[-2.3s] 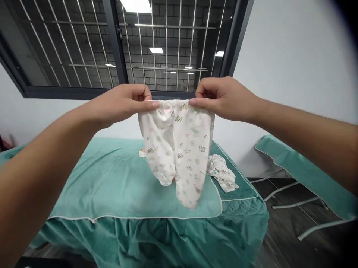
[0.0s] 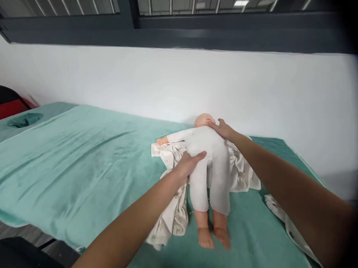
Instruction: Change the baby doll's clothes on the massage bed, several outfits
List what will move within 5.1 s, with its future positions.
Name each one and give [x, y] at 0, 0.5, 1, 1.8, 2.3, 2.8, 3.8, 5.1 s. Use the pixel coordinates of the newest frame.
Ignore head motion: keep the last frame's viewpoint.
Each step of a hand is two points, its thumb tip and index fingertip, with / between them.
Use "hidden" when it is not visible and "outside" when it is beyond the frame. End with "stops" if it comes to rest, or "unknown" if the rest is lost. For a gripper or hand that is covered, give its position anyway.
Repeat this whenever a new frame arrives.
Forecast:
baby doll with white cloth body: [208, 153] [157, 139] [129, 137] stops
green-print baby pants: [171, 210] [171, 210] [171, 210] [201, 222] [228, 219] outside hidden outside
white baby shirt with green print: [235, 167] [235, 167] [235, 167] [225, 209] [231, 212] outside hidden outside
left hand: [208, 152]/[203, 149] [147, 133]/[152, 140] [120, 135]/[121, 141] [213, 195]/[213, 169] [217, 214]/[207, 194] outside/[167, 258] unknown
right hand: [209, 121]/[219, 122] [169, 114]/[181, 115] [155, 118]/[161, 124] [221, 202]/[207, 196] [237, 264]/[228, 230] outside/[201, 265] unknown

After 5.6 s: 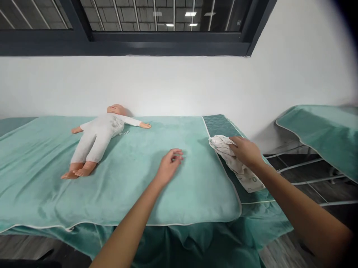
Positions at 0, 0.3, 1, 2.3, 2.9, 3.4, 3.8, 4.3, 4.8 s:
teal-print long-sleeved baby shirt: [235, 160] [203, 163] [178, 162] [182, 166] [172, 178] [175, 172] [183, 166] [176, 163] [176, 163]
teal-print baby pants: hidden hidden [178, 160] [230, 154] [241, 159] stops
left hand: [182, 159]/[183, 155] [178, 159]/[179, 147] [164, 150]/[168, 147] [163, 150]/[162, 144] [180, 146]/[182, 143] [132, 123]/[137, 123] [147, 142]/[148, 144] [160, 140]/[162, 134] [169, 150]/[166, 143]
right hand: [231, 144]/[228, 141] [202, 133]/[198, 130] [183, 163]/[181, 159] [231, 155]/[236, 150] [186, 144]/[173, 117] [218, 112]/[198, 114] [234, 131]/[224, 130] [186, 139]/[182, 134] [181, 146]/[184, 140]

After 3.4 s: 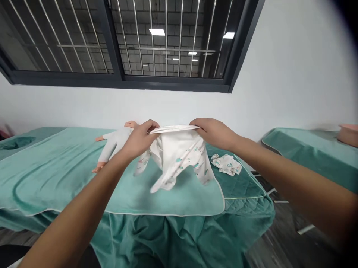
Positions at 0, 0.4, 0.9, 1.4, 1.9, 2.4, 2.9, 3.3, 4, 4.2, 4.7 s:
teal-print long-sleeved baby shirt: [177, 151] [181, 157] [177, 164] [177, 166] [175, 157] [176, 156] [176, 159] [171, 158] [168, 158] [170, 158] [171, 159]
left hand: [159, 132]/[160, 133] [161, 144]/[161, 146] [166, 147]/[168, 144] [172, 156]/[170, 151] [170, 148]/[168, 142] [172, 146]/[168, 140] [172, 148]/[169, 144] [159, 148]/[163, 144] [149, 154]/[149, 152] [145, 150]/[146, 152] [137, 147]/[136, 145]
right hand: [198, 129]/[189, 130] [213, 141]/[208, 140] [186, 148]/[183, 145] [182, 154]/[184, 150] [177, 149]/[180, 142] [176, 148]/[180, 141] [176, 149]/[180, 144] [177, 149]/[176, 147] [169, 148]/[168, 145] [161, 148]/[164, 146] [167, 148]/[165, 144]

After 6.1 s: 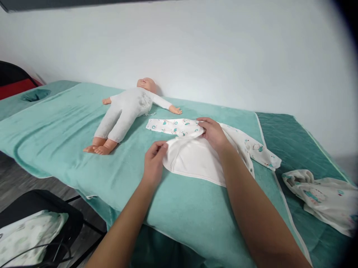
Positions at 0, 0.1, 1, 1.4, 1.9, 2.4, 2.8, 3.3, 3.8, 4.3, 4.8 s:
teal-print long-sleeved baby shirt: [200, 155] [199, 155] [199, 151] [203, 151] [203, 151] [203, 150] [202, 147] [201, 148] [200, 149] [201, 149] [205, 150]
left hand: [167, 145]/[169, 147] [159, 141]/[161, 142] [152, 150]/[149, 143] [170, 154]/[178, 150] [174, 149]/[177, 145] [172, 149]/[176, 145] [243, 186]/[242, 172] [274, 190]/[269, 185] [277, 209]/[274, 193] [262, 183]/[267, 182] [193, 136]/[194, 132]
right hand: [198, 124]/[196, 120] [195, 123]/[194, 117] [179, 133]/[177, 122] [186, 130]/[187, 119] [242, 136]/[241, 138] unknown

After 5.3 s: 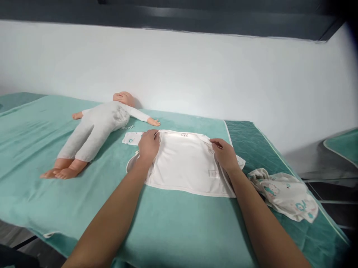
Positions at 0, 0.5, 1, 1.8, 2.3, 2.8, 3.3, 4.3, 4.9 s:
baby doll with white cloth body: [103, 121] [103, 121] [103, 121] [103, 121] [104, 121] [181, 137] [186, 146] [187, 153] [190, 154]
teal-print long-sleeved baby shirt: [183, 162] [185, 163] [184, 163] [173, 169] [173, 169] [173, 169] [173, 169] [161, 162] [162, 162]
left hand: [158, 134]/[160, 133] [161, 136]/[163, 133] [158, 134]/[163, 132] [85, 130]/[85, 122] [91, 120]/[97, 124] unknown
right hand: [214, 143]/[211, 141] [213, 145]/[209, 140] [213, 142]/[209, 136] [129, 110]/[133, 106] unknown

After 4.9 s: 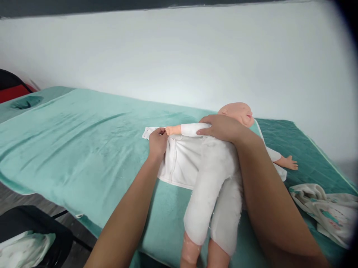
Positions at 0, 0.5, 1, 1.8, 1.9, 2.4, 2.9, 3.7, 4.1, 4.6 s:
baby doll with white cloth body: [219, 156] [214, 156] [223, 159] [220, 155] [220, 155] [220, 155] [220, 155] [220, 155] [220, 155] [205, 145]
teal-print long-sleeved baby shirt: [182, 160] [180, 162] [179, 159] [182, 153] [182, 151] [193, 160] [183, 145] [195, 154] [240, 187] [240, 187]
left hand: [170, 132]/[170, 132] [179, 132]/[179, 135] [173, 135]/[168, 134] [190, 117]/[188, 122] [195, 114]/[192, 119] [213, 133]/[213, 131] [176, 147]/[175, 145] [217, 132]/[214, 125] [248, 127]/[244, 120] [247, 149]/[255, 145]
right hand: [198, 131]/[199, 129] [193, 132]/[197, 130] [241, 125]/[233, 121] [256, 140]/[248, 130] [251, 140]/[244, 131] [241, 147]/[230, 135] [235, 151]/[227, 136] [231, 153]/[228, 133] [231, 148]/[230, 130] [230, 153]/[223, 134]

